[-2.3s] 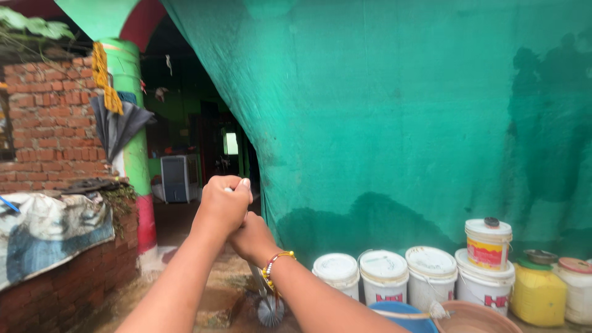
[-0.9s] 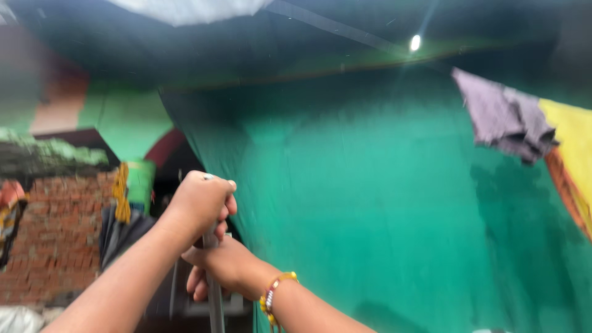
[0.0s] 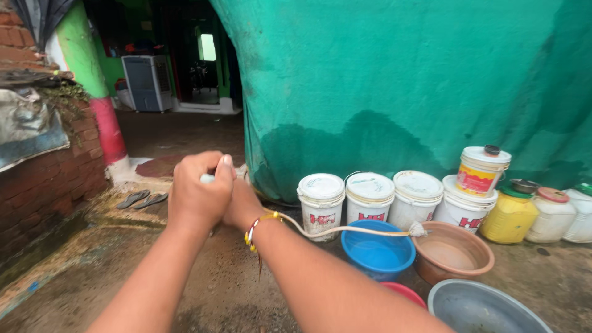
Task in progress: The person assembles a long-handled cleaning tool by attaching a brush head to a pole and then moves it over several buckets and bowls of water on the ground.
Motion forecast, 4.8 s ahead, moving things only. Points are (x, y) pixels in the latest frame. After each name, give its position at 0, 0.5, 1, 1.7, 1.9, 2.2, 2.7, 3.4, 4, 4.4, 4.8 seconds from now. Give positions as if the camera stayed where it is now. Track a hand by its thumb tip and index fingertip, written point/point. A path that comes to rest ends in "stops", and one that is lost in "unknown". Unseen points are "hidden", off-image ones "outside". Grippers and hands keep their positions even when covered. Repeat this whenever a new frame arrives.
gray long-handled round-bristle brush: (208, 180) (222, 192) hidden (221, 240) (248, 203) (256, 228) (93, 132) (168, 164) (212, 277) (248, 278) (236, 291)
left hand: (227, 158)/(230, 172) (221, 106)/(220, 137) unknown
right hand: (208, 200)/(211, 194) (186, 175)/(191, 161) unknown

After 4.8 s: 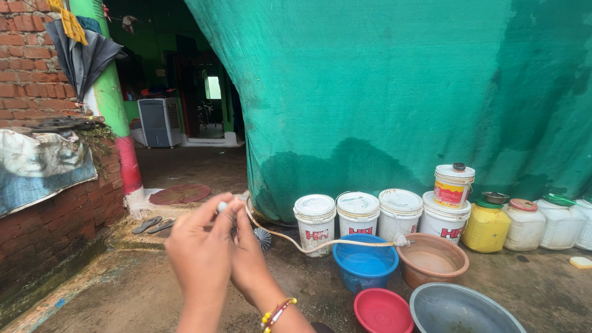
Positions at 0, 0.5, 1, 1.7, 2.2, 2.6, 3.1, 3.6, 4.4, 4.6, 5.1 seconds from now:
gray long-handled round-bristle brush: (237, 225) (218, 175) (243, 232) (235, 241) (234, 220) (222, 210) (227, 201) (218, 169) hidden hidden hidden
left hand: (234, 206)/(224, 196) (213, 164)/(221, 153) (237, 226)/(235, 216) (234, 216)/(234, 203) (232, 192)/(230, 178) (210, 188)/(222, 184) (221, 189)/(228, 182) (204, 151)/(220, 156) (204, 117)/(220, 128) (208, 155)/(218, 161) (217, 197)/(218, 203)
right hand: (212, 229)/(230, 199) (194, 208)/(230, 151) (224, 239)/(243, 207) (224, 252)/(237, 203) (217, 223)/(236, 174) (208, 229)/(234, 178) (227, 212)/(231, 182) (222, 183)/(230, 147) (216, 182)/(233, 121) (218, 200)/(227, 155) (217, 221)/(229, 198)

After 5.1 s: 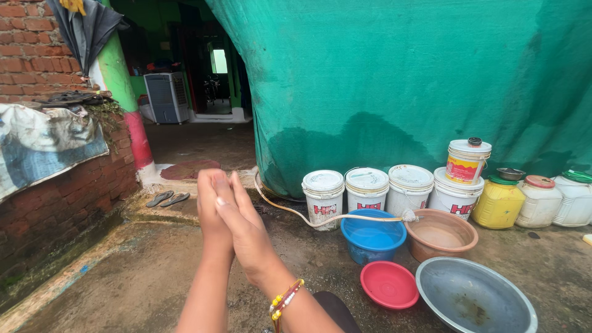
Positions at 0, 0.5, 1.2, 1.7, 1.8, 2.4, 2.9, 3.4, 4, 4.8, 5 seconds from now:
gray long-handled round-bristle brush: hidden (198, 157) (221, 140) (233, 186) (233, 205) (194, 165) (213, 185) (212, 103) (205, 210) (211, 198) (212, 199)
left hand: (222, 175)/(224, 182) (213, 150)/(211, 156) (242, 131)/(235, 127) (242, 187)/(247, 185) (246, 202)/(244, 199) (187, 89)/(196, 101) (223, 184)/(223, 182) (227, 103)/(234, 109) (234, 195)/(227, 183) (247, 145)/(244, 139) (239, 168)/(236, 165)
right hand: (221, 199)/(235, 177) (203, 193)/(225, 142) (264, 153)/(239, 116) (232, 200)/(258, 176) (231, 214)/(251, 189) (192, 195)/(208, 99) (218, 198)/(223, 183) (234, 158)/(212, 99) (224, 199)/(227, 185) (238, 159)/(248, 140) (229, 182)/(240, 166)

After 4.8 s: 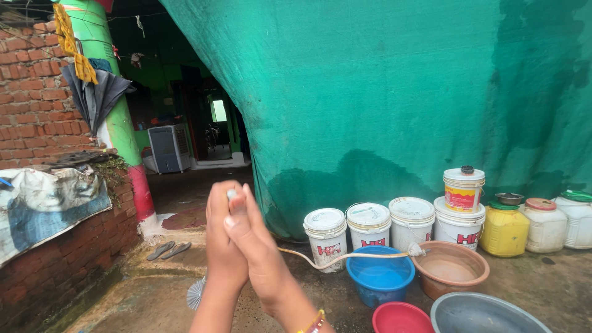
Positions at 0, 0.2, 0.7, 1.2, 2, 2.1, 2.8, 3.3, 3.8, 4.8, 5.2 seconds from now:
gray long-handled round-bristle brush: (212, 252) (213, 250) (217, 250) (206, 210) (197, 260) (194, 262) (188, 258) (192, 269) (185, 262) (171, 269) (166, 270)
left hand: (244, 198)/(241, 192) (238, 217)/(234, 213) (254, 188)/(257, 181) (217, 203)/(219, 204) (256, 162)/(250, 161) (241, 184)/(236, 180) (243, 202)/(232, 196) (239, 205)/(225, 209) (234, 208)/(219, 212) (228, 214)/(221, 200) (252, 152)/(244, 146)
right hand: (235, 213)/(245, 191) (229, 233)/(238, 214) (236, 227)/(260, 184) (207, 244)/(236, 202) (250, 212)/(271, 161) (234, 220)/(247, 175) (233, 227)/(237, 199) (226, 237)/(250, 191) (215, 237)/(236, 204) (160, 218)/(171, 176) (121, 118)/(156, 68)

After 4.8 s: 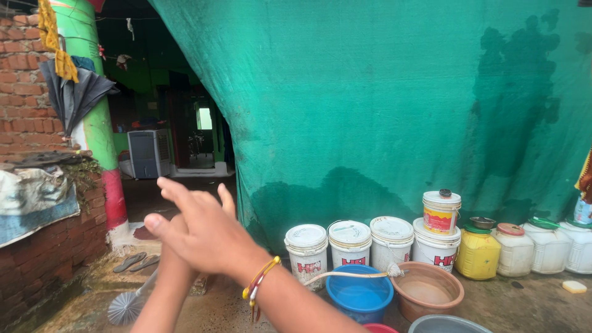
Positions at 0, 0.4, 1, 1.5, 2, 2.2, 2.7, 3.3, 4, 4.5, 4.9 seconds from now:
gray long-handled round-bristle brush: (154, 277) (159, 277) (152, 275) (163, 250) (153, 270) (154, 276) (189, 180) (152, 255) (159, 244) (166, 246) (167, 286)
left hand: (217, 223)/(210, 209) (253, 164)/(245, 157) (188, 230)/(186, 247) (218, 159)/(207, 191) (186, 218)/(185, 238) (186, 237)/(184, 255) (217, 150)/(208, 175) (160, 222)/(162, 248) (174, 202)/(174, 232) (184, 214)/(188, 228) (185, 152)/(171, 205)
right hand: (151, 223)/(164, 181) (141, 121)/(172, 75) (210, 225)/(214, 211) (209, 164)/(184, 185) (175, 238)/(190, 214) (175, 258)/(197, 219) (190, 186)/(190, 133) (200, 227)/(195, 216) (189, 245)/(183, 222) (190, 241)/(187, 220) (181, 230)/(179, 212)

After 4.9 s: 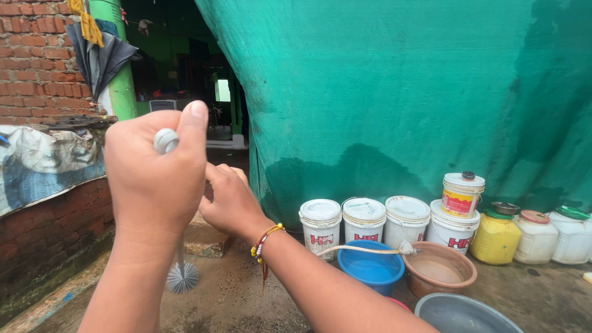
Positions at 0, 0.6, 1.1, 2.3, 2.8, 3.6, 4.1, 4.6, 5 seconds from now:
gray long-handled round-bristle brush: (179, 245) (162, 228) (170, 225) (166, 227) (172, 238) (161, 234) (163, 232) (161, 239) (158, 223)
left hand: (195, 108)/(183, 164) (176, 200)/(179, 218) (206, 111)/(187, 161) (192, 138)/(186, 172) (188, 213)/(188, 227) (173, 191)/(167, 213) (187, 168)/(180, 197) (163, 200)/(157, 221) (178, 159)/(167, 185)
right hand: (195, 194)/(193, 176) (197, 204)/(189, 179) (192, 210)/(190, 191) (204, 223)/(197, 198) (205, 226)/(197, 199) (194, 215)/(194, 183) (189, 155)/(196, 139) (175, 140)/(184, 124) (182, 142)/(183, 132)

